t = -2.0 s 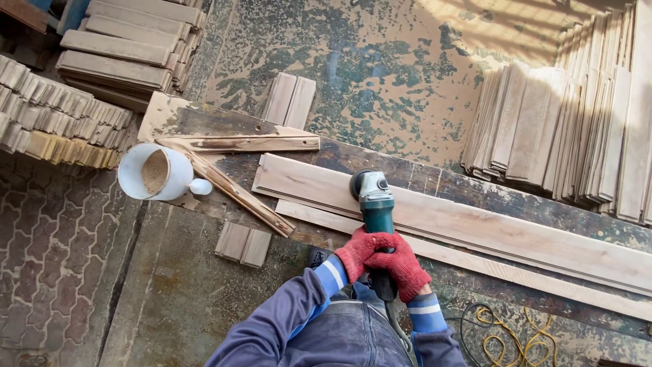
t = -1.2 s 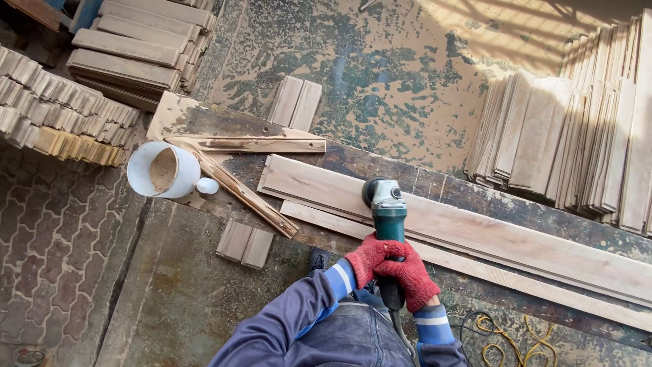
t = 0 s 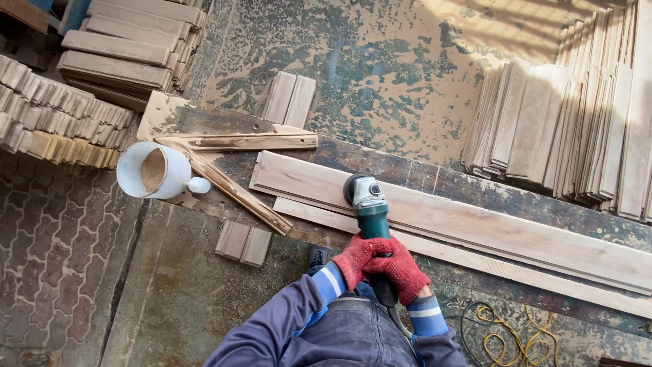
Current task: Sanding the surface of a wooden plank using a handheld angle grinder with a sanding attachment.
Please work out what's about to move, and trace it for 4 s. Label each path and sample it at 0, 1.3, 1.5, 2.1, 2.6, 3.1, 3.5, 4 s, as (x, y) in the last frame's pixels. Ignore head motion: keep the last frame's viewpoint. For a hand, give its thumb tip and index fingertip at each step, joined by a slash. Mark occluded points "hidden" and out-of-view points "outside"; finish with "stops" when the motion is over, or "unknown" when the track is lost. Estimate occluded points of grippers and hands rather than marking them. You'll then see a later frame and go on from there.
teal angle grinder with sanding disc: (374, 226) (408, 250) (417, 248) (361, 231) (353, 213) (401, 221) (340, 205) (307, 199)
left hand: (401, 253)/(393, 240) (422, 274)/(421, 263) (427, 272)/(427, 261) (374, 253)/(375, 243) (375, 231)/(368, 224) (412, 241)/(411, 232) (369, 228)/(360, 214) (342, 228)/(339, 214)
right hand: (361, 266)/(364, 255) (401, 291)/(399, 269) (405, 286)/(404, 268) (357, 272)/(354, 248) (341, 252)/(344, 244) (393, 258)/(390, 241) (324, 250)/(326, 239) (293, 241)/(297, 228)

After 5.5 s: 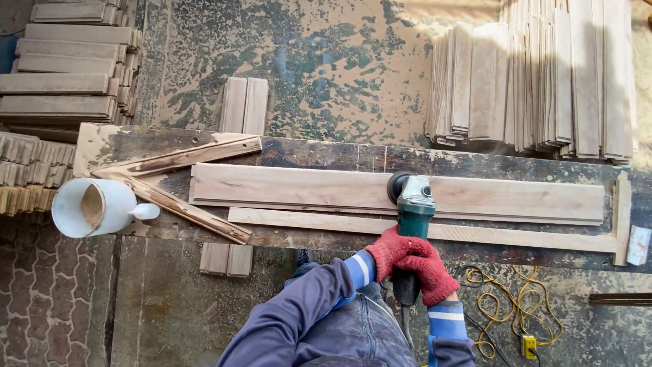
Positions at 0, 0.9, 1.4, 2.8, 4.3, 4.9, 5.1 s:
teal angle grinder with sanding disc: (413, 226) (393, 231) (405, 235) (379, 224) (382, 220) (314, 205) (352, 206)
left hand: (438, 248)/(419, 232) (404, 254)/(402, 242) (416, 258)/(413, 243) (402, 243)/(393, 230) (406, 239)/(393, 223) (333, 212)/(334, 212) (370, 221)/(363, 211)
right hand: (392, 270)/(393, 258) (385, 270)/(380, 254) (394, 270)/(391, 253) (371, 266)/(368, 253) (370, 260)/(368, 246) (303, 249)/(303, 239) (337, 249)/(337, 238)

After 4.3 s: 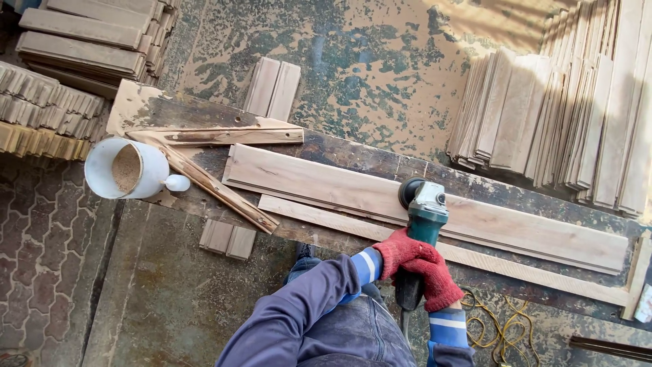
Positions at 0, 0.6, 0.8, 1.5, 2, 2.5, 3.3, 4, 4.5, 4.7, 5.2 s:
teal angle grinder with sanding disc: (423, 232) (353, 204) (393, 212) (361, 218) (414, 236) (411, 243) (328, 209) (406, 224) (324, 203) (368, 202) (530, 361)
long wide pale wooden plank: (423, 208) (423, 208) (423, 208) (423, 208) (423, 208) (423, 208) (423, 208) (423, 208) (423, 208) (423, 208) (441, 224)
left hand: (449, 257)/(429, 237) (367, 213)/(365, 212) (406, 230)/(397, 218) (377, 220)/(371, 227) (425, 259)/(421, 246) (423, 268)/(420, 253) (356, 224)/(342, 217) (423, 238)/(408, 229) (350, 219)/(336, 209) (387, 225)/(371, 210) (465, 248)/(468, 237)
right hand: (404, 270)/(403, 256) (345, 249)/(344, 238) (376, 254)/(377, 243) (352, 262)/(353, 249) (403, 270)/(399, 256) (399, 278)/(395, 264) (324, 259)/(321, 242) (392, 262)/(390, 250) (322, 246)/(321, 229) (366, 243)/(365, 222) outside/(501, 339)

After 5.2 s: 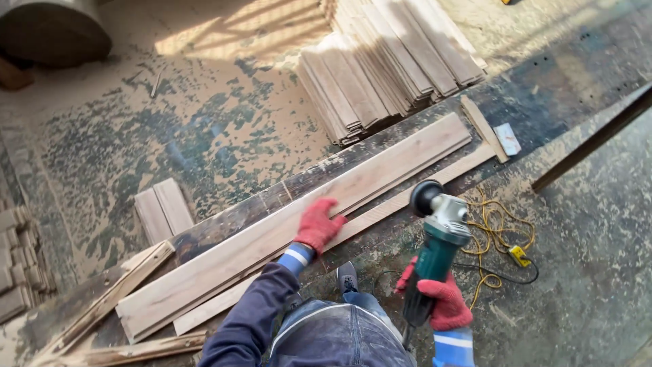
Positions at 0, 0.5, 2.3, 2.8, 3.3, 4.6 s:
teal angle grinder with sanding disc: (436, 257) (507, 329) (470, 270) (459, 274) (449, 277) (336, 315)
long wide pale wooden plank: (311, 217) (329, 207) (185, 215) (314, 191) (270, 231) (288, 219)
left hand: (340, 217)/(338, 206) (338, 222)/(316, 196) (227, 217)/(217, 210) (311, 236)/(311, 216) (257, 248)/(286, 257) (103, 337)/(110, 335)
right hand: (421, 286)/(412, 258) (482, 356)/(476, 321) (457, 308)/(441, 276) unknown

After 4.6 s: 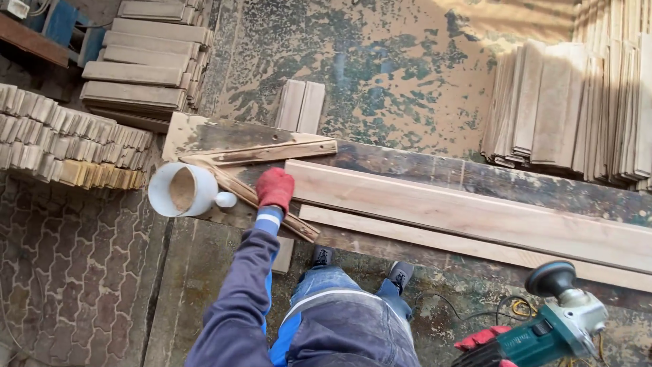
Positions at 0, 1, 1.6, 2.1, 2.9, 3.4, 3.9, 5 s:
teal angle grinder with sanding disc: (535, 339) (390, 257) (366, 245) (328, 232) (315, 217) (346, 226) (399, 235) (365, 233)
long wide pale wooden plank: (481, 217) (470, 226) stops
left hand: (285, 179)/(285, 180) (400, 272)/(403, 261) (375, 256)/(381, 248) (337, 241)/(342, 238) (332, 215)/(339, 217) (362, 234)/(363, 228) (408, 247)/(412, 243) (372, 245)/(377, 240)
right hand: (493, 360)/(487, 324) (374, 297)/(376, 280) (347, 282)/(355, 269) (316, 272)/(327, 255) (288, 257)/(307, 246) (318, 266)/(338, 256) (379, 272)/(383, 261) (348, 274)/(358, 259)

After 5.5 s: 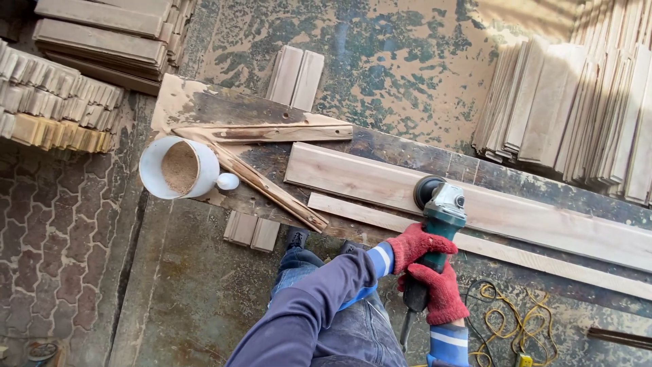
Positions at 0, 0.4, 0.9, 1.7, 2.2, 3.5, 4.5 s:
teal angle grinder with sanding disc: (437, 234) (375, 226) (311, 208) (310, 215) (376, 237) (337, 210) (366, 201)
left hand: (449, 249)/(448, 240) (386, 240)/(387, 231) (337, 214)/(332, 206) (323, 228)/(329, 221) (384, 249)/(387, 236) (348, 218)/(351, 209) (377, 210)/(379, 202)
right hand: (414, 270)/(415, 256) (359, 269)/(364, 253) (294, 250)/(310, 238) (306, 262)/(313, 238) (358, 276)/(361, 264) (328, 251)/(334, 237) (351, 240)/(355, 232)

